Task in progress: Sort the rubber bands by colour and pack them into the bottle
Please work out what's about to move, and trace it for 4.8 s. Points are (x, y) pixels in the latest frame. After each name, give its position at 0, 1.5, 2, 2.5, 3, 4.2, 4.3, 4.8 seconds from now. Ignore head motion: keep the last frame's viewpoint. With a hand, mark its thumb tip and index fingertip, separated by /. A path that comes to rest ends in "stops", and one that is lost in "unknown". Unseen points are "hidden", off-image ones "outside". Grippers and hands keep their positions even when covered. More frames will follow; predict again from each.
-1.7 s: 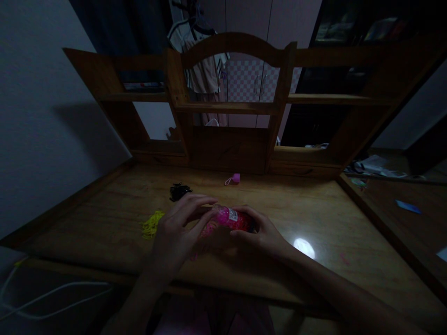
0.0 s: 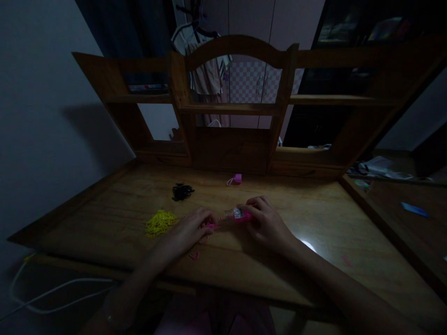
small clear plastic bottle: (241, 216) (246, 207) (243, 209) (243, 209) (243, 210) (242, 211) (242, 211) (238, 216)
bunch of pink rubber bands: (210, 227) (209, 249) (212, 241) (215, 239) (220, 250) (200, 245) (202, 244) (205, 239)
left hand: (213, 227)/(216, 226) (222, 224)/(228, 231) (209, 247)/(213, 233) (212, 238)/(216, 241) (222, 246)/(223, 248) (200, 238)/(198, 240) (203, 239)/(204, 241) (202, 238)/(206, 238)
right hand: (250, 221)/(237, 207) (251, 217)/(243, 199) (250, 219)/(241, 201) (250, 219)/(241, 201) (250, 220)/(241, 201) (249, 221)/(240, 202) (249, 221)/(240, 202) (247, 226)/(236, 207)

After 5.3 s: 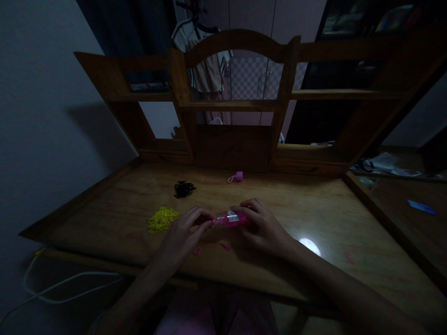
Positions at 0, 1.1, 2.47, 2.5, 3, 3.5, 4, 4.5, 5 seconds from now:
small clear plastic bottle: (234, 220) (245, 203) (243, 204) (243, 204) (241, 204) (240, 205) (230, 227) (237, 217) (261, 189)
bunch of pink rubber bands: (212, 222) hidden (193, 230) (194, 230) (195, 247) (195, 251) (199, 225) (215, 214) (261, 178)
left hand: (211, 221)/(213, 222) (220, 221)/(224, 223) (192, 227)/(196, 219) (193, 227)/(197, 221) (195, 237)/(196, 246) (195, 246)/(196, 254) (192, 228)/(195, 228) (208, 218)/(214, 214) (192, 203)/(197, 195)
right hand: (243, 229)/(231, 209) (246, 216)/(243, 196) (244, 218)/(241, 199) (245, 218)/(241, 199) (244, 219)/(241, 200) (243, 219)/(240, 201) (239, 238)/(226, 215) (238, 230)/(231, 209) (260, 197)/(258, 185)

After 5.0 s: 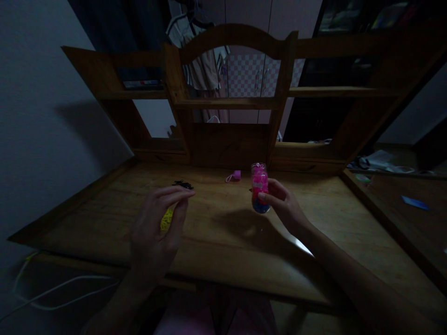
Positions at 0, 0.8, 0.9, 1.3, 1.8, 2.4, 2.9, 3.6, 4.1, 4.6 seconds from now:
small clear plastic bottle: (260, 188) (236, 223) (233, 222) (213, 223) (184, 215) (182, 215) (185, 207) (189, 203) stops
bunch of pink rubber bands: (259, 177) (231, 223) (228, 223) (213, 225) (182, 217) (181, 217) (184, 209) (187, 204) stops
bunch of yellow rubber bands: (166, 220) (166, 220) (166, 220) (166, 220) (160, 219) (168, 218) (165, 205) (165, 204) (169, 202) (170, 203)
left hand: (189, 204)/(194, 196) (216, 239)/(226, 220) (193, 233)/(201, 216) (154, 232)/(150, 210) (158, 228)/(164, 211) (167, 220)/(170, 216) (162, 204)/(165, 201) (162, 198)/(170, 197) (169, 195)/(170, 195) (169, 195)/(171, 197)
right hand: (258, 196)/(257, 184) (239, 234)/(231, 215) (240, 234)/(230, 214) (222, 231)/(213, 215) (189, 222)/(182, 209) (185, 222)/(180, 208) (188, 217)/(182, 201) (191, 212)/(184, 196) stops

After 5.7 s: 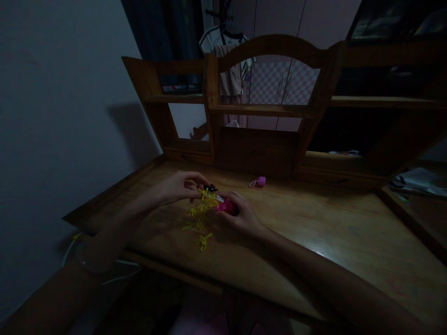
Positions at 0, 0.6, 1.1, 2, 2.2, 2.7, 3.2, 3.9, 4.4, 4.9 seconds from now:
small clear plastic bottle: (221, 203) (222, 203) (221, 206) (230, 196) (234, 193) (235, 192) (234, 192) (233, 193) (228, 197) (216, 209)
bunch of pink rubber bands: (223, 206) (223, 205) (223, 209) (231, 199) (234, 194) (236, 195) (236, 195) (235, 196) (231, 200) (223, 211)
bunch of yellow rubber bands: (206, 203) (207, 202) (206, 209) (199, 222) (199, 222) (204, 223) (200, 227) (207, 229) (199, 224) (200, 207)
left hand: (203, 195)/(209, 187) (206, 190)/(206, 192) (213, 200)/(206, 184) (200, 197)/(200, 200) (205, 198)/(207, 201) (219, 199)/(219, 203) (205, 240)/(205, 215) (209, 235)/(213, 228) (204, 218)/(203, 216) (199, 207)/(198, 203)
right hand: (219, 213)/(216, 195) (219, 212)/(217, 195) (218, 215)/(215, 197) (225, 201)/(227, 188) (231, 195)/(233, 185) (232, 195)/(233, 185) (231, 195)/(233, 185) (231, 197)/(232, 186) (225, 204)/(225, 189) (219, 218)/(211, 201)

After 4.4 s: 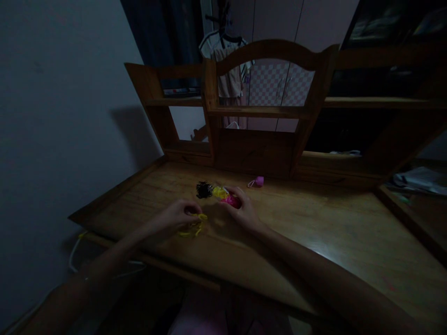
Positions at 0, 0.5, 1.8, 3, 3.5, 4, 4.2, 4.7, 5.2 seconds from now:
small clear plastic bottle: (226, 196) (214, 208) (222, 199) stops
bunch of pink rubber bands: (229, 199) (220, 210) (227, 202) stops
bunch of yellow rubber bands: (198, 222) (198, 206) (213, 196) stops
left hand: (203, 217)/(202, 215) (198, 206)/(197, 202) (209, 188)/(209, 189) (214, 188)/(214, 180) (206, 190)/(204, 187) (206, 187)/(209, 191) (202, 186)/(206, 188) (192, 249)/(200, 239) (210, 229)/(209, 232)
right hand: (223, 203)/(223, 188) (217, 216)/(209, 200) (219, 207)/(218, 192) stops

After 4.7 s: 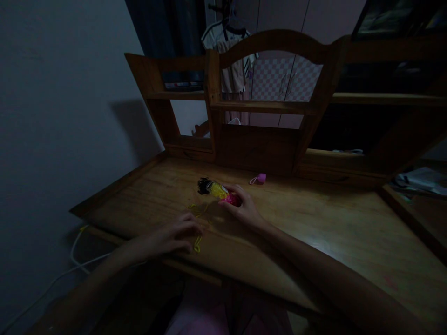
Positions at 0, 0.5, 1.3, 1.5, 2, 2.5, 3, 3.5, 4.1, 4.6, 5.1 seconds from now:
left hand: (194, 244)/(202, 235) (212, 225)/(211, 228) (202, 241)/(203, 239) (200, 239)/(198, 241) (196, 210)/(195, 202) (195, 231)/(202, 220) (201, 228)/(207, 227) (197, 225)/(201, 228) (205, 193)/(202, 190) (204, 192)/(207, 191) (208, 189)/(207, 183)

